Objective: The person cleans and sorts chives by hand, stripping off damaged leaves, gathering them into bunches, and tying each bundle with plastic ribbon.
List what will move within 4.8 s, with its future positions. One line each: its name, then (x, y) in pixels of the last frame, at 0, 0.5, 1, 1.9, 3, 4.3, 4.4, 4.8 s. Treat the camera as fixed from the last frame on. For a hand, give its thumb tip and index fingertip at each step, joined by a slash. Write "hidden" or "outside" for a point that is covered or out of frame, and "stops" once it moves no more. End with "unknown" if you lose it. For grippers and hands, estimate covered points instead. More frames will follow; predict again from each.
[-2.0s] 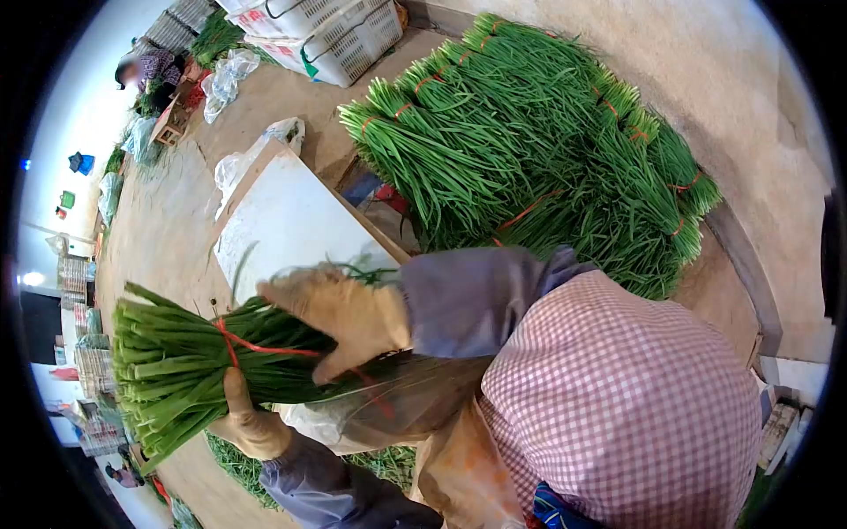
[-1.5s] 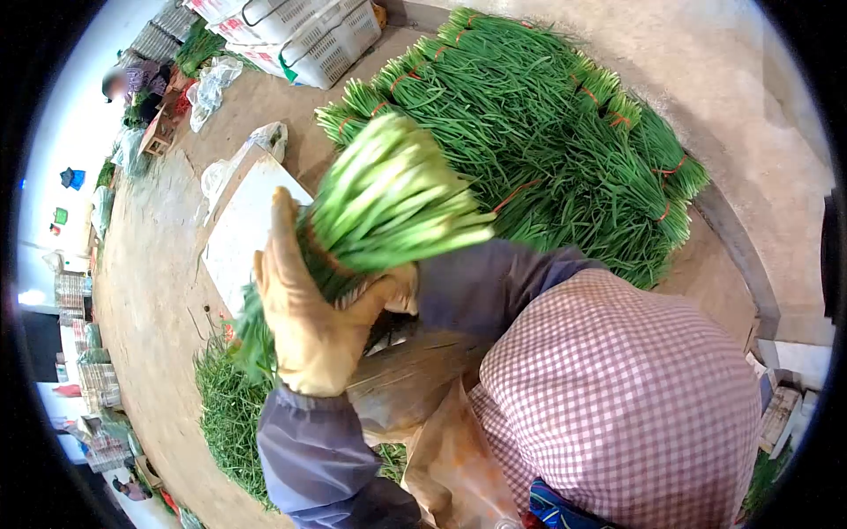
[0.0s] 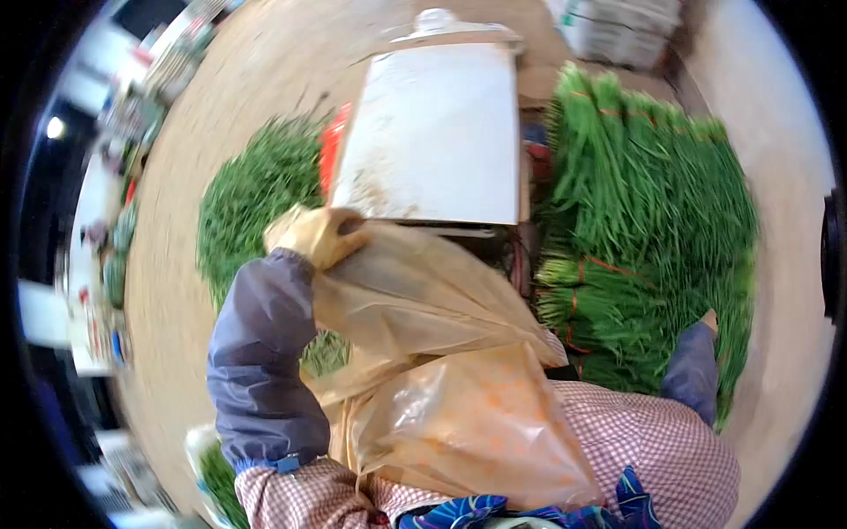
loose bunch of chives: hidden hidden hidden hidden hidden (211, 475) (209, 478) (200, 491)
red plastic ribbon strip: hidden hidden hidden (247, 175) (356, 157) (166, 386) stops
left hand: (370, 233)/(354, 219) (216, 356)/(204, 328) (237, 383)/(232, 361) (258, 404)/(243, 377) (244, 418)/(225, 392) (221, 476)/(200, 477) (218, 480)/(197, 482) (208, 496)/(191, 500)
right hand: (711, 280)/(720, 282) (307, 151)/(314, 148) (300, 173)/(305, 166) (279, 167)/(284, 162) (366, 127)/(368, 111) (242, 436)/(246, 437) (229, 436)/(232, 437) (191, 468)/(190, 455)

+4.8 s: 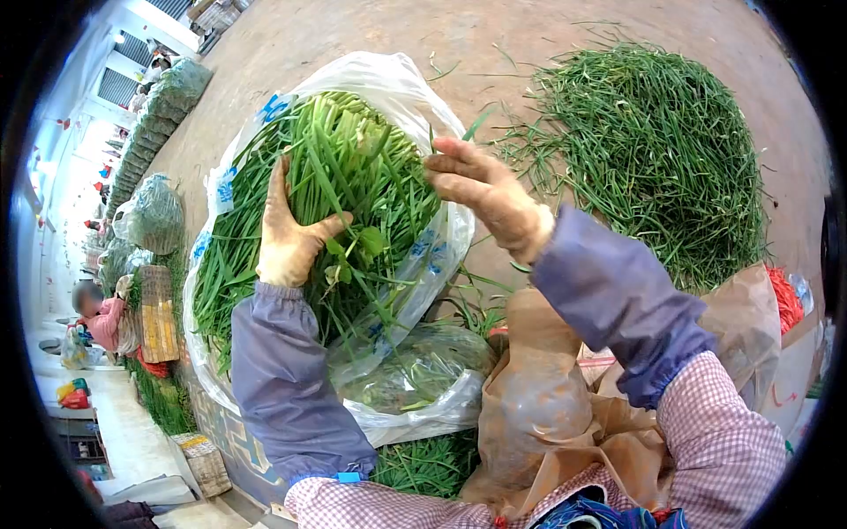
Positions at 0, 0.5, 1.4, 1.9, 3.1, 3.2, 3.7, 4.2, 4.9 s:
loose bunch of chives: (337, 185) (375, 222) (367, 295) (372, 331) (397, 362) (400, 359) (611, 233) hidden (674, 491)
broad-leaved weed sprig: (360, 246) hidden hidden (370, 259) (510, 126) hidden hidden hidden hidden
left hand: (345, 218)/(288, 158) (382, 289)/(337, 215) (421, 332)/(370, 280) (322, 261)/(330, 238) (455, 161)/(458, 116) (452, 233)/(462, 220) (412, 317)/(418, 303) unknown
right hand: (434, 183)/(435, 145) (388, 189)/(393, 143) (351, 313)/(349, 285) (392, 407)/(377, 395) (396, 397)/(393, 389) (397, 388)/(395, 380) (704, 145)/(707, 143) unknown

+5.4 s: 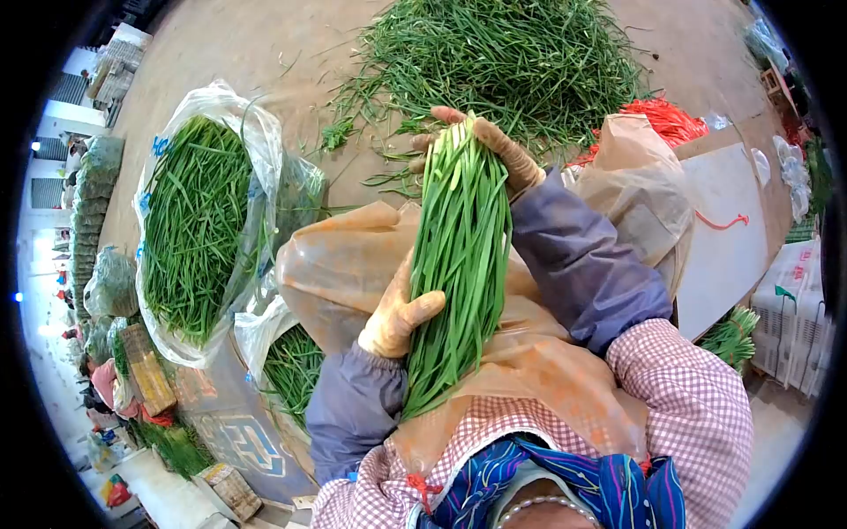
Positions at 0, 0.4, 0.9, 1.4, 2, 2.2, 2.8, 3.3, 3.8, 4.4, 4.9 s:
loose bunch of chives: (459, 258) (441, 220) (423, 262) (431, 190) (396, 202) (332, 244) (317, 288) (330, 275) (337, 273) (341, 276) (333, 280)
broad-leaved weed sprig: hidden hidden hidden hidden hidden hidden hidden hidden (358, 255) (492, 113) hidden
left hand: (440, 299)/(446, 238) (441, 243)/(421, 216) (456, 213)/(453, 230) (450, 205)/(392, 149) (443, 308)/(428, 270) (373, 343)/(363, 324) (354, 374)/(345, 354) (363, 367)/(348, 345) (369, 364)/(342, 334) (373, 365)/(353, 339) (375, 361)/(353, 333)
right hand: (484, 116)/(434, 120) (449, 193)/(424, 201) (444, 199)/(423, 216) (423, 149)/(416, 145) (376, 216)/(358, 195) (401, 178)/(411, 134) (343, 225)/(326, 186) (428, 108)/(431, 66) (367, 188)/(367, 186) (539, 69)/(517, 65) (316, 244)/(311, 197)

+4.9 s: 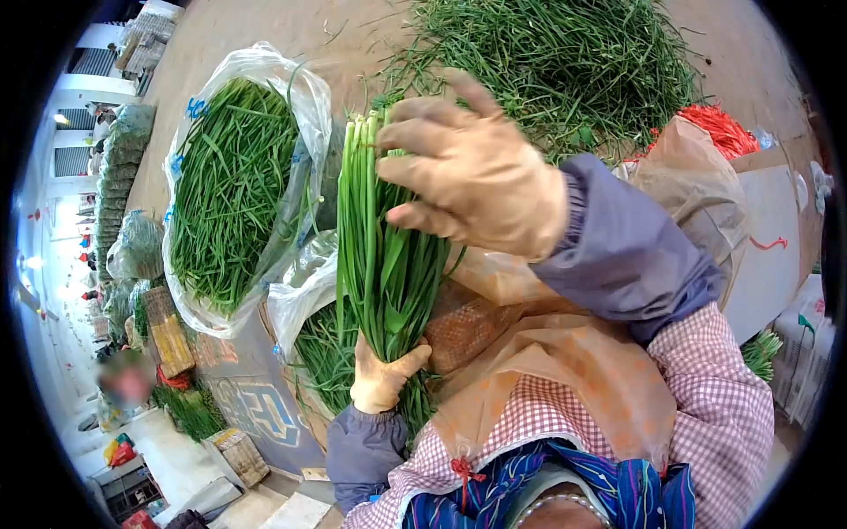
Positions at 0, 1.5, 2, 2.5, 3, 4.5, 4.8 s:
loose bunch of chives: (390, 258) (410, 253) (414, 251) (418, 255) (407, 259) (373, 249) (399, 252)
left hand: (430, 350)/(407, 317) (416, 352)/(401, 319) (421, 348)/(397, 305) (420, 347)/(395, 307) (412, 361)/(406, 334) (398, 364)/(407, 344) (422, 360)/(416, 335)
right hand: (392, 219)/(386, 163) (563, 33)/(554, 38) (447, 181)/(442, 133) (483, 94)/(478, 88) (480, 120)/(468, 131) (466, 182)/(454, 184) (485, 151)/(466, 159)

